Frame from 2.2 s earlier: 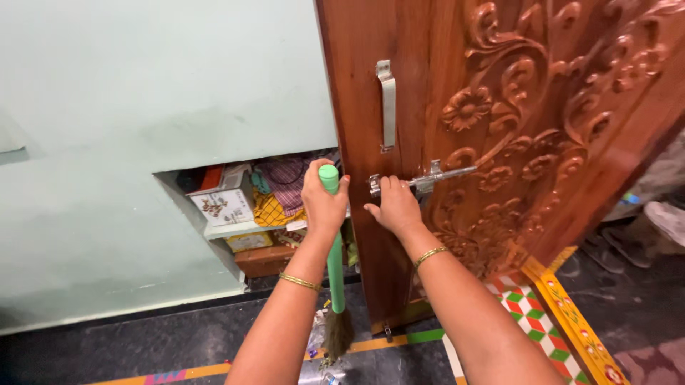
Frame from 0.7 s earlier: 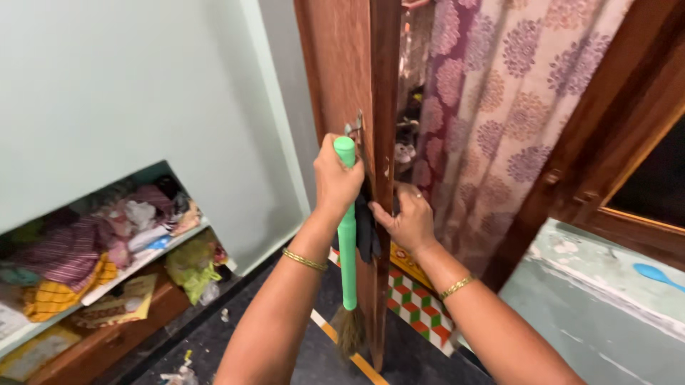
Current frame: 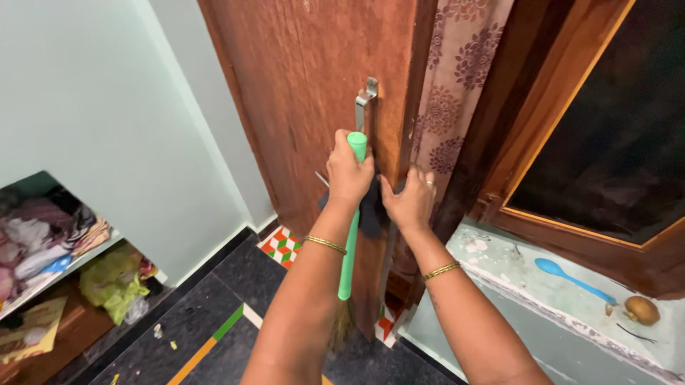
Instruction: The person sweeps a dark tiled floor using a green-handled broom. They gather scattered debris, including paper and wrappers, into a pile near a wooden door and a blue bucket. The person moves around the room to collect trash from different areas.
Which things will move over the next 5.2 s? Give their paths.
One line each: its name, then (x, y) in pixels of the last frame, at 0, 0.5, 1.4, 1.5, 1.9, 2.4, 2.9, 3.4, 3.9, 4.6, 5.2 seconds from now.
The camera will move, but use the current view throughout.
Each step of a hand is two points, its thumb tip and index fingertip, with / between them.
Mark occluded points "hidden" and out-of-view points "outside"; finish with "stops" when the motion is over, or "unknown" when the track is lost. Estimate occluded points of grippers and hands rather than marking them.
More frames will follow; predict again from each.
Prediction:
green-handled broom: (349, 251) (380, 223) (397, 200) (395, 202) (384, 212) (350, 227) (291, 306) outside outside outside outside
wooden door: (321, 139) (339, 112) (344, 105) (344, 102) (352, 103) (335, 128) (332, 184) (332, 184) (332, 184) hidden hidden
left hand: (368, 147)/(353, 136) (413, 130)/(398, 122) (440, 123)/(425, 113) (439, 123)/(424, 113) (434, 130)/(420, 119) (370, 151)/(353, 148) (314, 254)/(305, 239) outside outside outside unknown
right hand: (382, 178)/(408, 168) (422, 163)/(450, 154) (447, 160)/(476, 139) (445, 159)/(475, 140) (445, 159)/(473, 138) (404, 202)/(422, 189) (292, 278)/(290, 258) outside outside outside outside

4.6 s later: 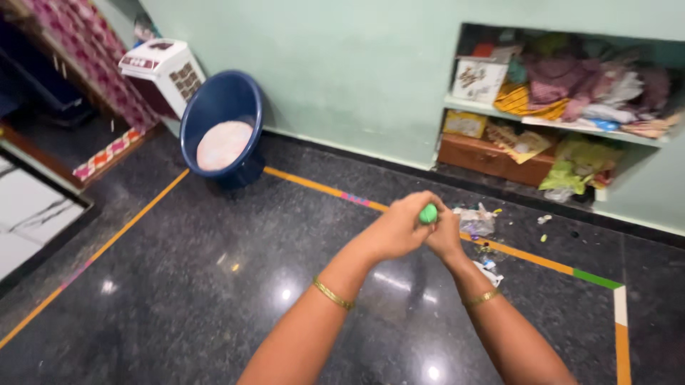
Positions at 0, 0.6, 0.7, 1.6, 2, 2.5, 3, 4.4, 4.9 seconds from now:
green-handled broom: (427, 217) (336, 180) (314, 173) (259, 174) (281, 178) (369, 173) (329, 131) (269, 130) (331, 129)
left hand: (433, 225)/(438, 206) (328, 179)/(332, 160) (303, 171)/(307, 154) (261, 170)/(260, 158) (296, 193)/(298, 182) (347, 197)/(357, 185) (332, 150)/(332, 134) (279, 141)/(273, 132) (315, 148)/(319, 142)
right hand: (414, 221)/(419, 207) (333, 191)/(336, 184) (314, 184)/(316, 178) (267, 186)/(266, 176) (297, 194)/(296, 184) (358, 188)/(360, 180) (334, 148)/(335, 144) (268, 143)/(268, 139) (327, 146)/(328, 141)

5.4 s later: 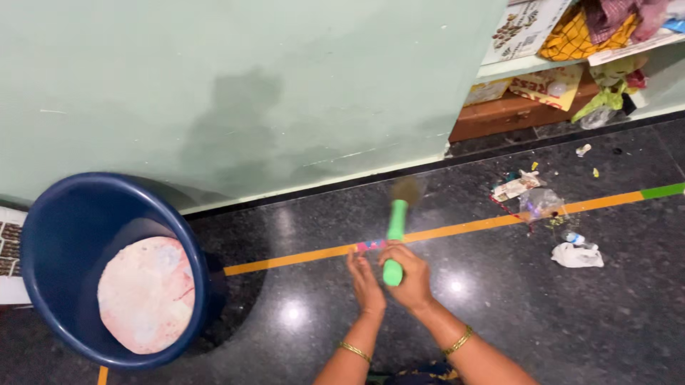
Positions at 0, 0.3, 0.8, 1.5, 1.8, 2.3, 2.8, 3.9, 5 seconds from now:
green-handled broom: (398, 219) (372, 207) (520, 195) (542, 197) (442, 219) (567, 204) (471, 248) (655, 224) outside
left hand: (362, 259)/(352, 248) (378, 242)/(383, 230) (475, 234)/(474, 226) (486, 230)/(483, 216) (445, 235)/(443, 226) (522, 251)/(515, 232) (542, 284)/(527, 253) outside outside
right hand: (386, 265)/(385, 261) (403, 246)/(406, 240) (519, 243)/(528, 243) (540, 251)/(545, 248) (456, 253)/(462, 247) (542, 233)/(543, 227) (500, 269)/(502, 257) (661, 266)/(668, 252) outside

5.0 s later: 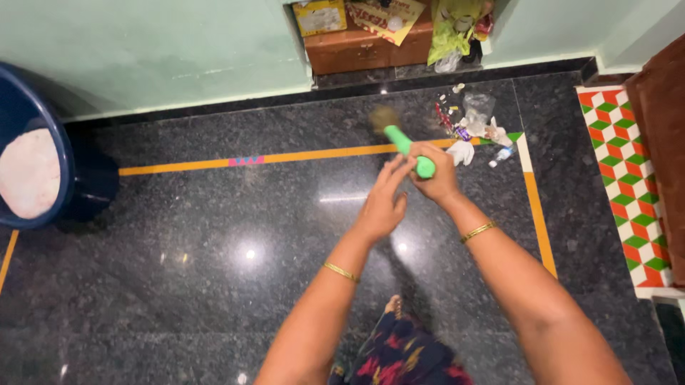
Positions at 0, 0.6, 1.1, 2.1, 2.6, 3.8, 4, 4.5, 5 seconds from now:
green-handled broom: (399, 139) (394, 243) (496, 151) (510, 179) (433, 187) (309, 235) (314, 268) (359, 192) (256, 274)
left hand: (406, 193)/(412, 158) (447, 237)/(446, 211) (514, 210)/(520, 172) (563, 198)/(574, 176) (490, 222)/(502, 188) (370, 263)/(381, 233) (354, 276)/(368, 250) (351, 255)/(363, 231) (286, 273)/(294, 247)
right hand: (411, 166)/(413, 155) (426, 229)/(426, 220) (492, 177)/(496, 171) (537, 191)/(539, 173) (457, 208)/(463, 195) (350, 247)/(353, 237) (339, 264)/(340, 254) (339, 238)/(346, 230) (277, 266)/(278, 258)

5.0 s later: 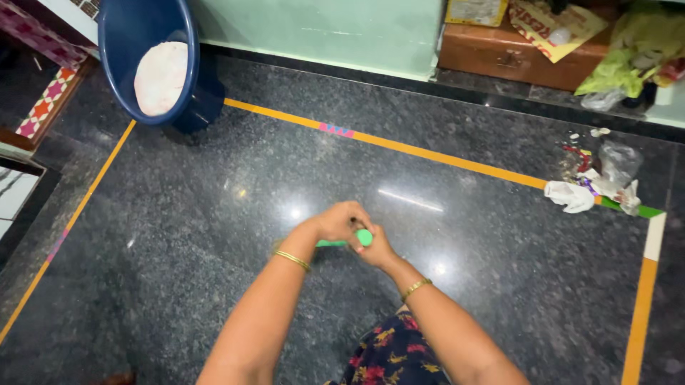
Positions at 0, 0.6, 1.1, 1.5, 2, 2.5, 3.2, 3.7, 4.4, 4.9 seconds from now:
green-handled broom: (330, 243) (432, 126) (320, 156) (363, 96) (473, 64) (506, 84) (597, 105) (568, 129) (596, 100) (573, 103)
left hand: (358, 252)/(373, 231) (408, 183)/(423, 167) (354, 164)/(355, 145) (374, 135)/(380, 119) (462, 102)/(466, 76) (530, 144)/(531, 113) (631, 178)/(633, 140) (578, 173)/(582, 148) (610, 163)/(617, 136) (582, 180)/(590, 148)
right hand: (349, 242)/(352, 235) (407, 168)/(410, 163) (352, 169)/(344, 156) (372, 133)/(370, 119) (450, 87)/(459, 82) (508, 129)/(515, 120) (598, 153)/(605, 150) (555, 158)/(559, 154) (585, 149)/(590, 145) (556, 152)/(554, 155)

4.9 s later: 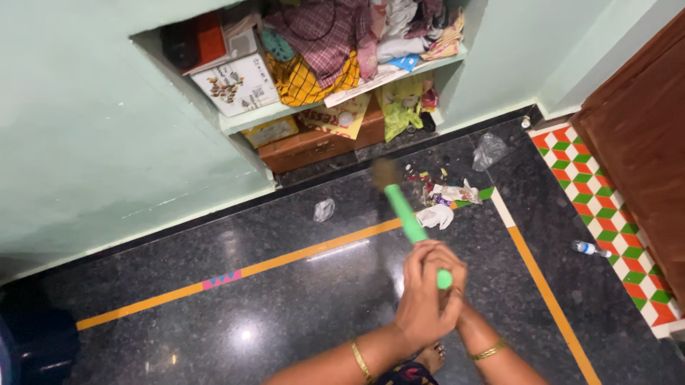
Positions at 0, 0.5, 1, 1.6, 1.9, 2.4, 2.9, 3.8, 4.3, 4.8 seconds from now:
green-handled broom: (405, 214) (346, 227) (466, 184) (459, 233) (473, 197) (497, 201) (501, 208) (436, 208) (513, 173) (479, 252)
left hand: (456, 293)/(443, 262) (385, 275)/(377, 252) (482, 244)/(475, 218) (512, 290)/(498, 261) (502, 255)/(498, 226) (540, 279)/(537, 243) (536, 275)/(532, 243) (520, 237)/(511, 204) (552, 240)/(553, 212) (597, 280)/(604, 248)
right hand: (419, 260)/(420, 261) (360, 262)/(356, 259) (456, 225)/(457, 222) (477, 269)/(472, 268) (481, 231)/(478, 227) (506, 249)/(509, 246) (507, 252)/(510, 245) (472, 223)/(471, 215) (523, 199)/(528, 199) (547, 262)/(545, 256)

